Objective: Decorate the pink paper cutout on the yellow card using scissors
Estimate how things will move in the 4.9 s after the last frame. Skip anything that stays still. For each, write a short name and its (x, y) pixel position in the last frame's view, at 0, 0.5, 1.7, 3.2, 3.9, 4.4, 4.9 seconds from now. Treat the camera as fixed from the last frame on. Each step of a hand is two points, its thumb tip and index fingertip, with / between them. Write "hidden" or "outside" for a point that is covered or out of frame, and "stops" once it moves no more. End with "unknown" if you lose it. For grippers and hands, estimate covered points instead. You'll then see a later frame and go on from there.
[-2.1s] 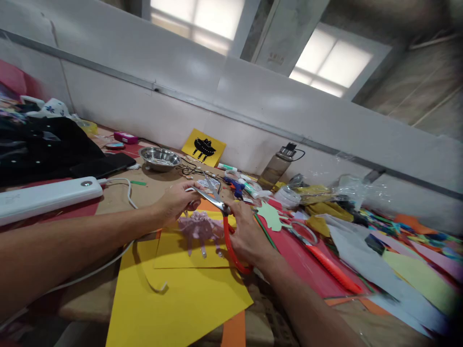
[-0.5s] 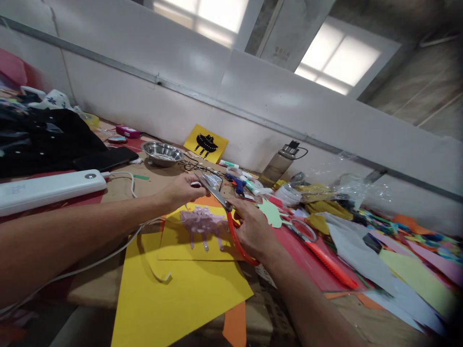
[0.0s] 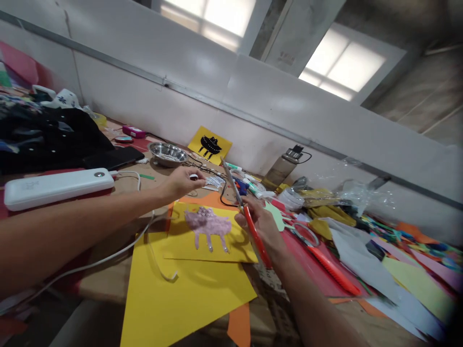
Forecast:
scissors with red and yellow handles: (244, 207) (253, 216) (267, 221) stops
long thin white tape strip: (194, 177) (182, 198) (181, 199) (182, 197) (197, 185) (203, 192) (202, 192)
left hand: (207, 183)/(206, 185) (199, 180)/(195, 184) (201, 183)/(198, 186) (201, 184)/(198, 187) (212, 191)/(209, 188) (220, 201)/(214, 200) (215, 197)/(213, 196)
right hand: (233, 215)/(233, 201) (255, 227)/(248, 210) (242, 202)/(238, 204) (233, 215)/(227, 215) (225, 201)/(223, 198) (218, 199)/(217, 204) (227, 196)/(226, 201)

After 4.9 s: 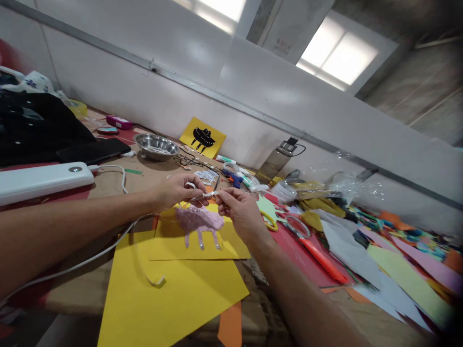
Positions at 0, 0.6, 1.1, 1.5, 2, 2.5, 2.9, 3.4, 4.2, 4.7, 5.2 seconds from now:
scissors with red and yellow handles: (263, 218) (263, 218) (263, 218) (263, 218) (244, 213) (236, 202) (223, 205) (222, 206) (221, 208) (222, 209) (225, 209)
long thin white tape strip: (192, 188) (187, 203) (175, 209) (169, 188) (173, 185) (178, 198) (185, 193) (188, 198) (187, 201) (185, 202) (181, 204)
left hand: (206, 193)/(204, 192) (214, 196)/(211, 204) (210, 204)/(205, 207) (194, 169)/(194, 171) (187, 163)/(186, 166) (199, 184)/(199, 186) (203, 184)/(202, 186) (208, 189)/(207, 193) (204, 193)/(206, 194) (200, 193)/(205, 194) (199, 193)/(201, 195)
right hand: (219, 191)/(218, 197) (211, 199)/(210, 204) (211, 201)/(212, 205) (248, 207)/(245, 202) (254, 227)/(245, 205) (237, 210)/(236, 188) (223, 218)/(225, 197) (217, 218)/(222, 195) (221, 220)/(218, 200) (220, 221)/(218, 203) (225, 222)/(223, 203)

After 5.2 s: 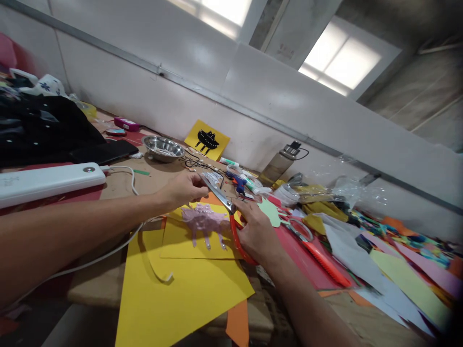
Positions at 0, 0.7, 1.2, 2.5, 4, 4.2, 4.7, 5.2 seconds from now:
scissors with red and yellow handles: (232, 210) (252, 222) (263, 228) stops
long thin white tape strip: (190, 204) (179, 187) (178, 190) (179, 191) (181, 191) (180, 191) (181, 201) (187, 202)
left hand: (207, 194)/(209, 196) (188, 173)/(185, 175) (189, 179)/(189, 179) (190, 178)/(189, 179) (196, 175)/(194, 173) (204, 177)/(199, 179) (212, 192)/(206, 194) (213, 192)/(204, 194)
right hand: (231, 222)/(229, 204) (260, 235)/(255, 218) (235, 207)/(234, 209) (226, 218)/(221, 222) (235, 210)/(229, 206) (225, 202)/(220, 191) (210, 191)/(207, 188) (212, 192)/(209, 191)

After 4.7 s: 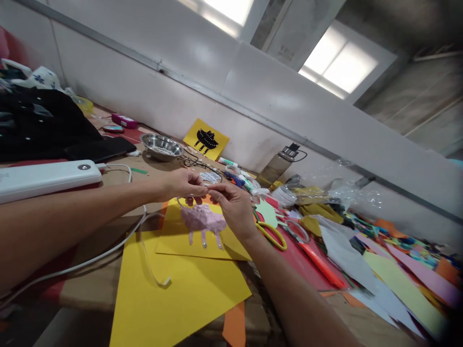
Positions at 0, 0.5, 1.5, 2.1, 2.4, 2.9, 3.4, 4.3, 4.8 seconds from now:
long thin white tape strip: (179, 201) (185, 202) (194, 194) (201, 193) (206, 194) (195, 189) (203, 188) (203, 195) (203, 196)
left hand: (211, 192)/(204, 195) (212, 192)/(202, 195) (209, 184)/(203, 190) (212, 184)/(206, 188) (211, 183)/(205, 183) (204, 175)/(202, 174) (215, 191)/(215, 189) (218, 195)/(213, 197) (216, 199)/(215, 200)
right hand: (209, 192)/(206, 189) (211, 192)/(208, 191) (218, 194)/(223, 181) (207, 199)/(209, 194) (211, 199)/(209, 200) (217, 197)/(216, 198) (219, 196)/(219, 195) (218, 198)/(218, 196) (217, 196)/(215, 195)

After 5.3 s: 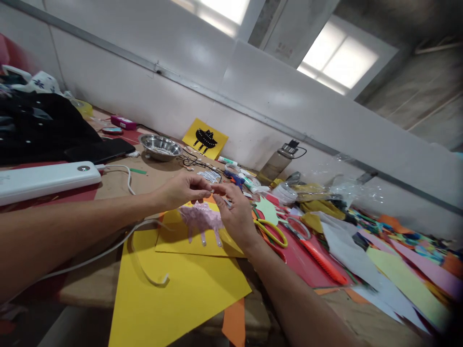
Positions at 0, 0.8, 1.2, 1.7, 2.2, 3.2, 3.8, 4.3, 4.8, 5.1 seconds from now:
scissors with red and yellow handles: (259, 227) (259, 227) (259, 227) (259, 227) (259, 227) (259, 227) (259, 227) (258, 220) (250, 205) (243, 192)
long thin white tape strip: (200, 196) (165, 146) (147, 123) (165, 148) (192, 196) (194, 198) (172, 195) (172, 195) (189, 187) (189, 184)
left hand: (213, 195)/(211, 196) (172, 127)/(171, 125) (151, 104)/(149, 101) (173, 130)/(168, 127) (206, 186)/(201, 181) (212, 190)/(207, 194) (203, 171)/(198, 176) (204, 171)/(197, 178) (204, 174)/(201, 178) (202, 170)/(201, 174)
right hand: (215, 194)/(211, 187) (206, 160)/(206, 163) (173, 147)/(169, 149) (179, 144)/(174, 144) (209, 189)/(209, 180) (210, 195)/(211, 189) (255, 216)/(253, 208) (266, 237)/(262, 213) unknown

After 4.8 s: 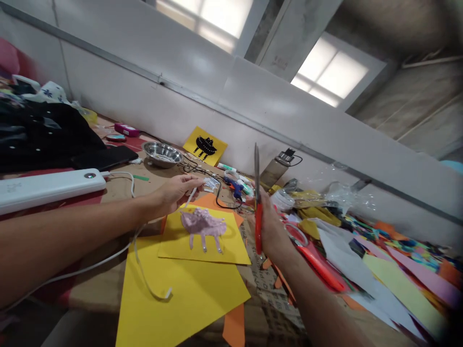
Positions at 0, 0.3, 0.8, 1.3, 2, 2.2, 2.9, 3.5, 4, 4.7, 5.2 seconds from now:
scissors with red and yellow handles: (249, 213) (243, 200) (229, 207) (227, 208) (227, 210) (227, 211) (247, 210) (261, 232) (265, 234) stops
long thin white tape strip: (192, 195) (192, 192) (197, 197) (199, 202) (198, 202) (198, 201) (195, 189) (190, 198) stops
left hand: (206, 182)/(202, 186) (204, 178)/(203, 182) (210, 184)/(209, 185) (212, 191)/(210, 193) (214, 191)/(212, 192) (213, 191)/(211, 193) (201, 180)/(200, 185) (196, 183)/(195, 186) stops

